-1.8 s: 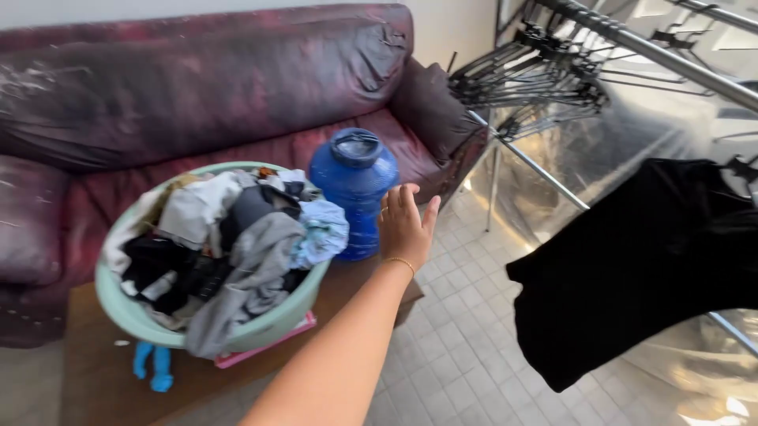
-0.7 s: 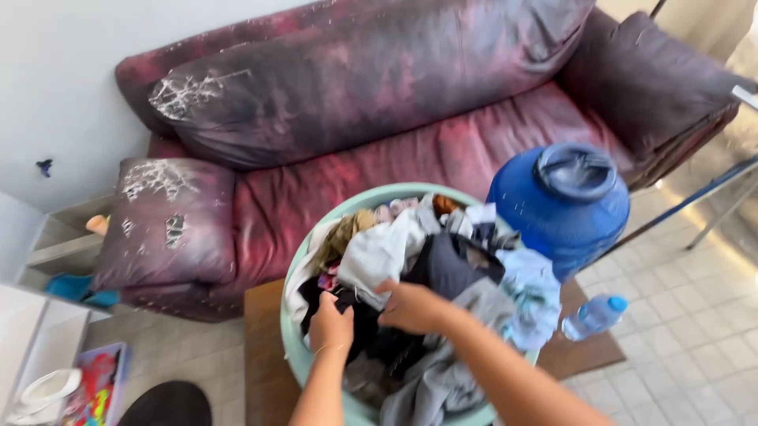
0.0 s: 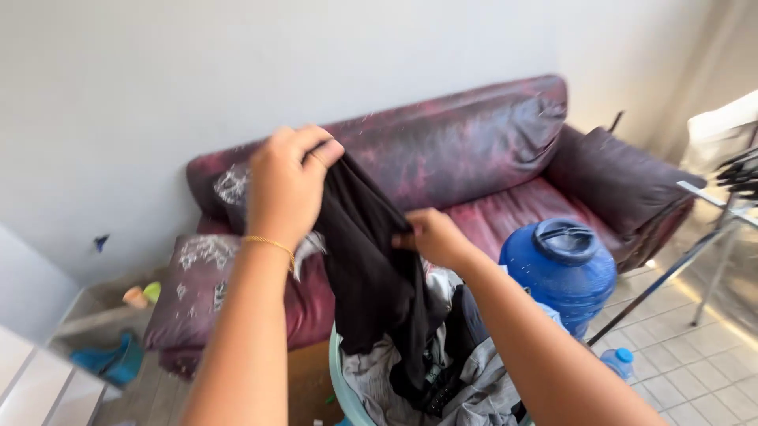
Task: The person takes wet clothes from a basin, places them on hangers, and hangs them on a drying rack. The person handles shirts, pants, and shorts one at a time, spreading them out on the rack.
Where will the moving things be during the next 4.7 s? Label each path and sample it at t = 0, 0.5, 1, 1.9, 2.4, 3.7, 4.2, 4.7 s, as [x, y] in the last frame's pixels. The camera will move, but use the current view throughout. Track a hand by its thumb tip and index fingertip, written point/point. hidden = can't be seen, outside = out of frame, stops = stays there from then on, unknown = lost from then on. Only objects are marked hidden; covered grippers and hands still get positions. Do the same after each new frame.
black long-sleeved shirt: [373, 272] [376, 258] [393, 224] [644, 293] outside outside outside outside
left hand: [341, 147]/[335, 148] [378, 75]/[381, 73] [329, 135]/[311, 112] [493, 200]/[515, 171] outside outside outside outside
right hand: [395, 249]/[389, 235] [418, 228]/[404, 176] [475, 94]/[462, 68] outside outside unknown

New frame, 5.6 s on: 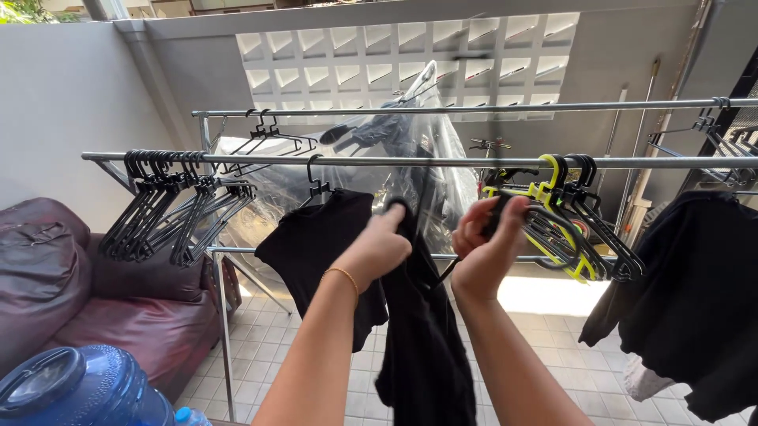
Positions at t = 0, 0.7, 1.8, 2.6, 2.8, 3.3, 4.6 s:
black long-sleeved shirt: [424, 343] [436, 340] [422, 318] [409, 286] [409, 286] [409, 286] hidden
black plastic hanger: [486, 201] [447, 233] [405, 194] [393, 196] [393, 196] hidden hidden
left hand: [384, 252]/[397, 215] [419, 238]/[411, 248] [433, 230]/[406, 209] [428, 366]/[417, 388] outside outside outside
right hand: [534, 205]/[472, 211] [442, 226]/[451, 253] [462, 289]/[461, 289] [400, 320]/[398, 325] [351, 382]/[356, 386] unknown

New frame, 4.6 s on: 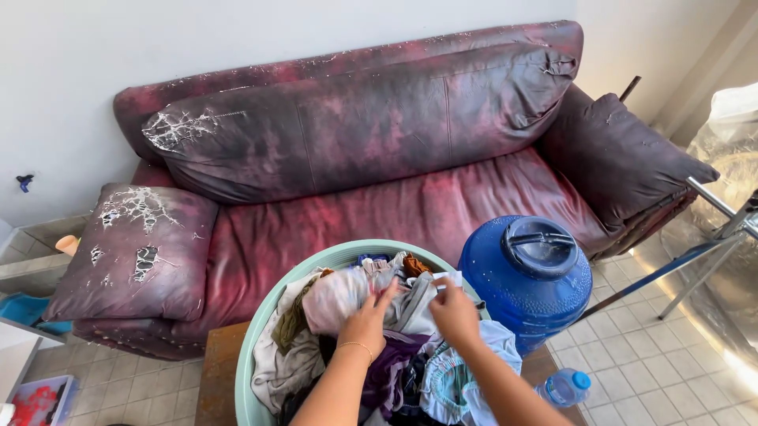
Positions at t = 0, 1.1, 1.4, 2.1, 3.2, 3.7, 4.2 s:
navy blue pants: hidden hidden hidden [444, 359] [446, 368] [446, 339] [453, 362]
narrow black garment: hidden [418, 344] [417, 318] [403, 304] [373, 315] [375, 277] [357, 287]
light blue garment: [462, 379] [462, 379] [462, 379] [356, 336] [324, 362] [324, 362] hidden
left hand: [374, 331]/[395, 277] [372, 371]/[341, 362] [341, 320]/[327, 314] [375, 314]/[365, 264] [367, 386]/[357, 369] [408, 374]/[387, 283] [448, 351]/[462, 304]
right hand: [434, 314]/[423, 304] [434, 351]/[443, 324] [419, 313]/[418, 306] [401, 213]/[411, 187] [438, 347]/[446, 348] [457, 287]/[457, 298] [508, 246]/[528, 287]

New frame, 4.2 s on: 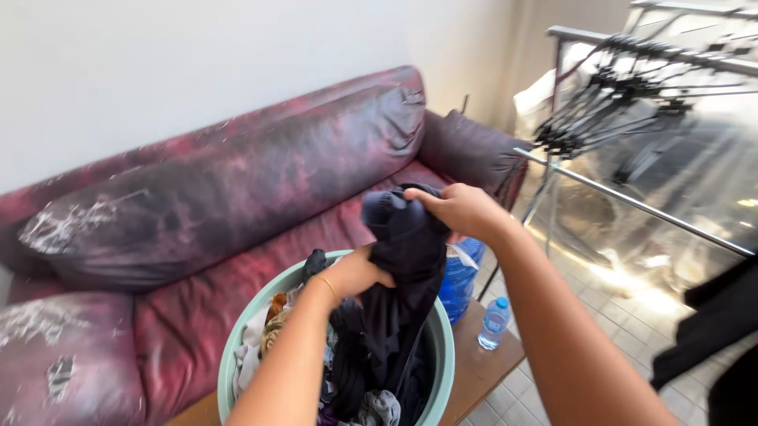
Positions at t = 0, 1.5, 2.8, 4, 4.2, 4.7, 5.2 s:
navy blue pants: [403, 272] hidden outside hidden hidden hidden outside
left hand: [400, 287]/[399, 259] outside outside unknown

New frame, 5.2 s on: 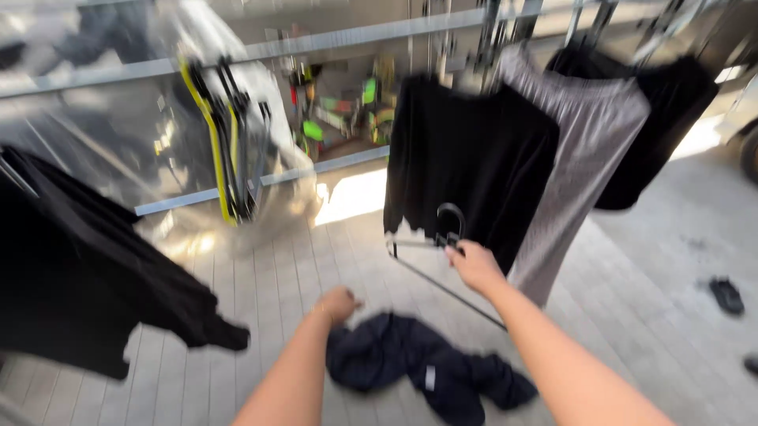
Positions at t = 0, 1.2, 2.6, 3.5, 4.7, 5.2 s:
navy blue pants: [420, 364] [413, 360] [399, 191] [407, 338] [385, 342] [276, 318]
black plastic hanger: [448, 248] [438, 360] [540, 98] [399, 186] [348, 155] [373, 246]
left hand: [366, 311]/[357, 314] [377, 348]/[371, 343] outside [163, 281]/[126, 254] [213, 216]/[170, 197] [171, 124]/[155, 134]
right hand: [447, 253]/[451, 265] [427, 389]/[434, 378] [610, 78]/[538, 153] [414, 153]/[470, 200] [375, 182]/[370, 172] [327, 242]/[364, 223]

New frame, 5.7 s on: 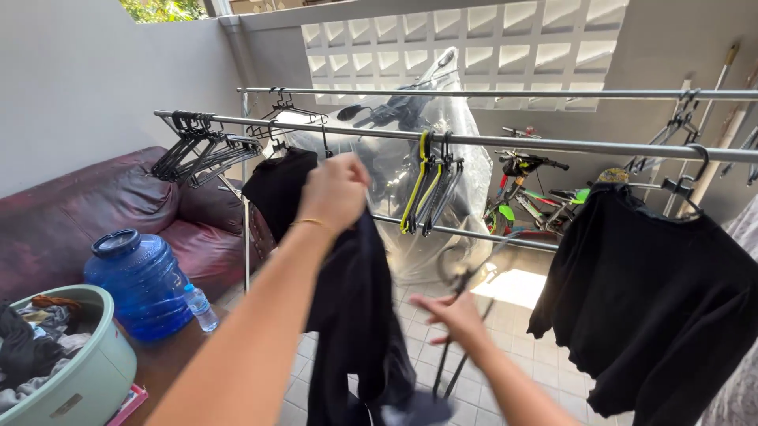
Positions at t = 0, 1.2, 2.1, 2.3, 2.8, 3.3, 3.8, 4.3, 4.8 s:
navy blue pants: [355, 319] [470, 305] [490, 345] [493, 340] [474, 348] [481, 362] [511, 352] [535, 323] outside
black plastic hanger: [462, 290] [624, 206] [544, 220] [536, 266] [479, 294] [451, 311] [481, 396] [422, 409] [456, 351]
left hand: [344, 188]/[363, 184] [364, 261]/[365, 234] [503, 286]/[495, 262] [492, 268]/[486, 248] [459, 240]/[429, 218] [465, 274]/[451, 263] [440, 313]/[458, 321] [407, 347]/[413, 354] [403, 345]/[407, 332]
right hand: [421, 296]/[436, 297] [603, 235]/[630, 237] [532, 238]/[535, 243] [518, 268]/[518, 262] [513, 310]/[504, 265] [479, 279]/[488, 284] [506, 255]/[518, 233] [600, 196]/[635, 168] [481, 397]/[473, 412]

